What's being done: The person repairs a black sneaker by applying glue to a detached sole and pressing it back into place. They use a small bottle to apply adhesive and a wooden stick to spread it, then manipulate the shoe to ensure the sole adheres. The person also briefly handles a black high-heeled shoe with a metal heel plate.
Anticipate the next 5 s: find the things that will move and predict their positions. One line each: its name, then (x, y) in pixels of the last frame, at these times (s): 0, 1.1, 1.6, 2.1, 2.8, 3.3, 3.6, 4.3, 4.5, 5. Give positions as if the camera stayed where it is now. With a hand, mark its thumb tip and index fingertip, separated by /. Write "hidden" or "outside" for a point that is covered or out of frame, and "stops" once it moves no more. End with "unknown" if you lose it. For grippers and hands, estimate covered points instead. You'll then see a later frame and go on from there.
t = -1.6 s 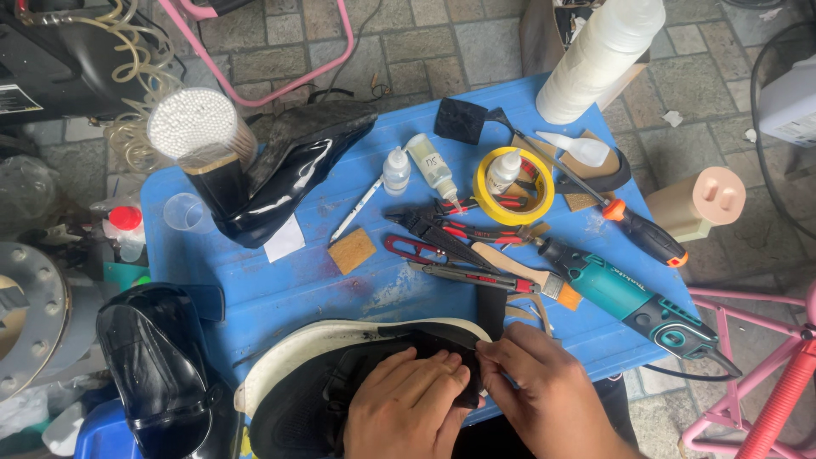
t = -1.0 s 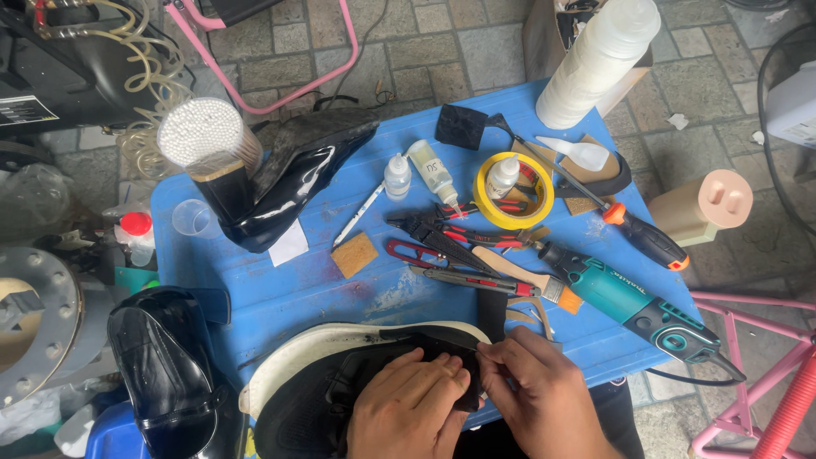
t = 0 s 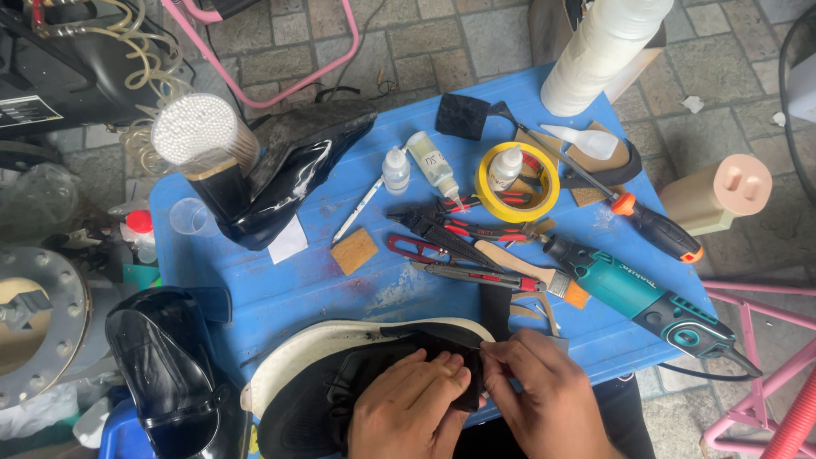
black sneaker with white sole: (354, 382) (381, 403) (375, 385) (372, 381) (367, 382) (367, 379) (365, 376) (363, 382) (371, 390) (448, 392)
thin wooden stick: (513, 380) (559, 336) stops
left hand: (460, 405)/(459, 378) (458, 371)/(475, 336) (464, 346)/(490, 331) (463, 349)/(497, 338) (474, 341)/(493, 338) (488, 345)/(501, 340) (484, 339)/(493, 344) (490, 332)/(495, 338) (490, 363)/(509, 347) (485, 301)/(468, 249)
right hand: (488, 366)/(492, 352) (486, 438)/(494, 378) (449, 423)/(463, 388) (470, 397)/(463, 387) (475, 400)/(461, 390) (465, 395)/(459, 384) (457, 401)/(460, 379) (471, 400)/(469, 384) (465, 405)/(461, 394) (522, 349)/(507, 316)

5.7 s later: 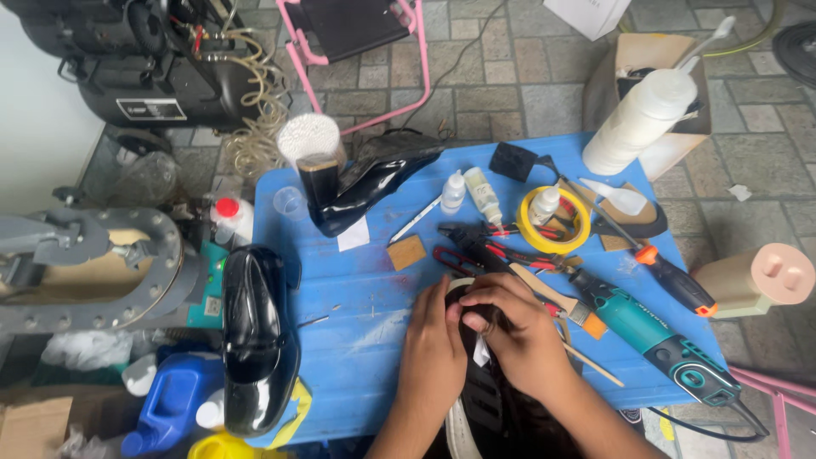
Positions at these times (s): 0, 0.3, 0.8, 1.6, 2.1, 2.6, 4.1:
black sneaker with white sole: (478, 382) (491, 383) (487, 383) (483, 382) (482, 388) (478, 390) (438, 375)
left hand: (453, 306)/(444, 277) (450, 302)/(442, 279) (453, 295)/(443, 276) (452, 295)/(442, 284) (450, 301)/(444, 274) (439, 293)/(444, 280) (497, 380)/(471, 324)
right hand: (463, 320)/(464, 299) (469, 330)/(466, 309) (457, 319)/(465, 315) (462, 318)/(472, 319) (455, 323)/(468, 316) (464, 326)/(480, 334) (504, 296)/(495, 282)

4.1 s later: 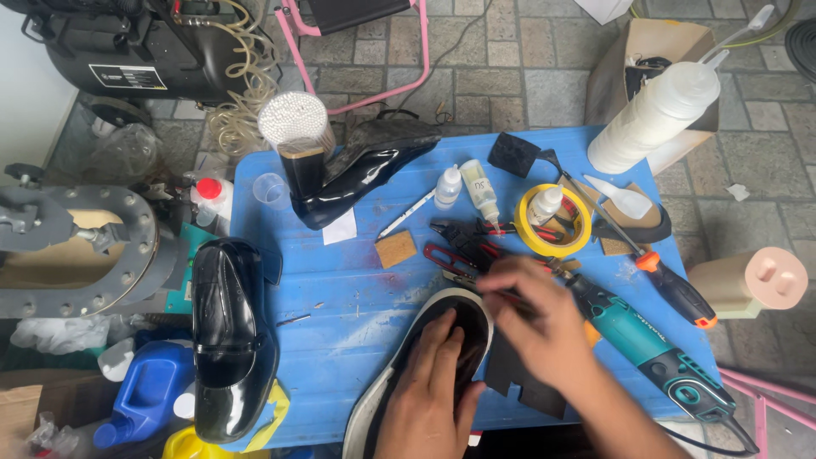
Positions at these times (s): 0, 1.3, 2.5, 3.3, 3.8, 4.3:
small clear glue bottle: (447, 187) (502, 307) (493, 311) (482, 233) (428, 173) (413, 171)
left hand: (481, 389)/(458, 330) (469, 383)/(457, 326) (465, 381)/(456, 329) (476, 390)/(465, 334) (461, 380)/(455, 329) (472, 361)/(453, 339)
right hand: (493, 303)/(484, 289) (506, 328)/(500, 290) (501, 339)/(492, 291) (476, 257)/(486, 208) (423, 190)/(430, 157) (462, 327)/(454, 299)

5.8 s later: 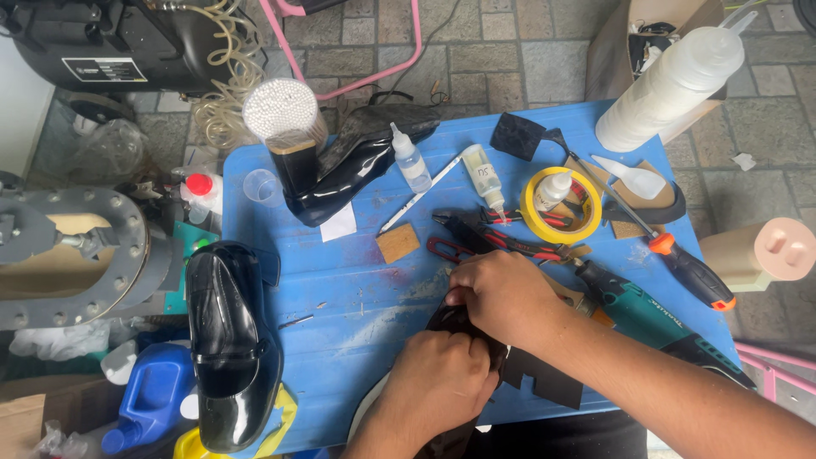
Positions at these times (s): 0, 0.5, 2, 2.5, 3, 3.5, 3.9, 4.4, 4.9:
black sneaker with white sole: (431, 385) (429, 385) (432, 376) (431, 380) (428, 388) (373, 380) (377, 382) (371, 376) (369, 374)
small clear glue bottle: (411, 162) (411, 162) (466, 180) stops
left hand: (495, 374)/(471, 369) (489, 364)/(468, 368) (463, 359)/(456, 321) (448, 353)/(439, 332) (439, 359)/(441, 339) (432, 339)/(422, 320) (457, 350)/(430, 317) (447, 327)/(428, 325) (446, 333)/(430, 341)
right hand: (452, 297)/(457, 298) (456, 301)/(459, 299) (473, 211)/(493, 168) (466, 315)/(458, 301) (466, 318)/(450, 304) (453, 314)/(436, 285) (446, 316)/(434, 284) (435, 295)/(432, 287) (436, 281)/(424, 277)

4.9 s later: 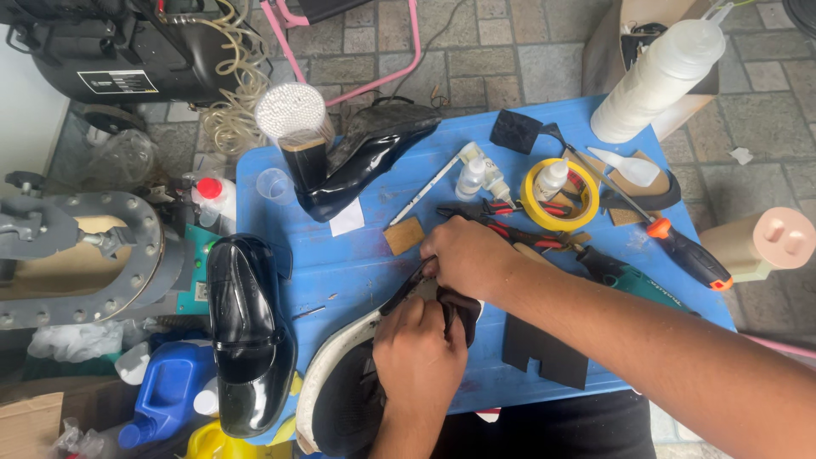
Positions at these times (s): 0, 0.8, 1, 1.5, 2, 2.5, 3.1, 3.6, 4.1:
black sneaker with white sole: (380, 360) (371, 368) (372, 364) (377, 351) (373, 351) (385, 356) (406, 339) (410, 336) (436, 327)
left hand: (452, 318)/(437, 325) (435, 320)/(418, 300) (440, 301)/(421, 294) (439, 294)/(430, 284) (444, 304)/(431, 293) (450, 321)/(438, 298) (461, 351)/(449, 299) (449, 349)/(447, 290) (429, 329)/(424, 284)
right hand: (441, 271)/(430, 267) (424, 277)/(419, 266) (434, 269)/(422, 260) (431, 267)/(420, 257) (445, 265)/(421, 255) (453, 287)/(438, 273) (502, 292)/(457, 252) (496, 287)/(456, 255) (464, 402)/(440, 275)

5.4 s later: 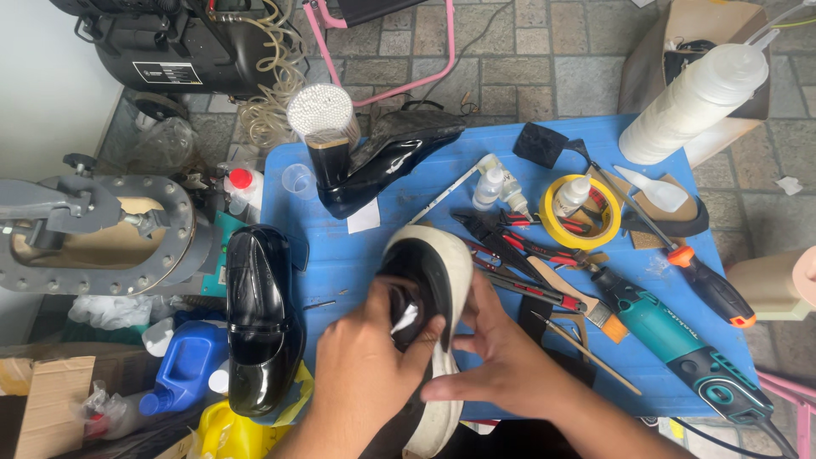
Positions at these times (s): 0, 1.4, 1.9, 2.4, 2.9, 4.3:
black sneaker with white sole: (421, 334) (441, 386) (446, 396) (436, 369) (440, 383) (442, 389)
left hand: (436, 323)/(400, 295) (428, 396)/(404, 383) (409, 429)/(395, 407) (458, 367)/(420, 339) (430, 389)/(392, 386) (425, 410)/(416, 373)
right hand: (434, 388)/(455, 259) (486, 380)/(415, 312) (501, 392)/(429, 344) (452, 364)/(428, 282) (476, 377)/(427, 339) (481, 380)/(443, 339)

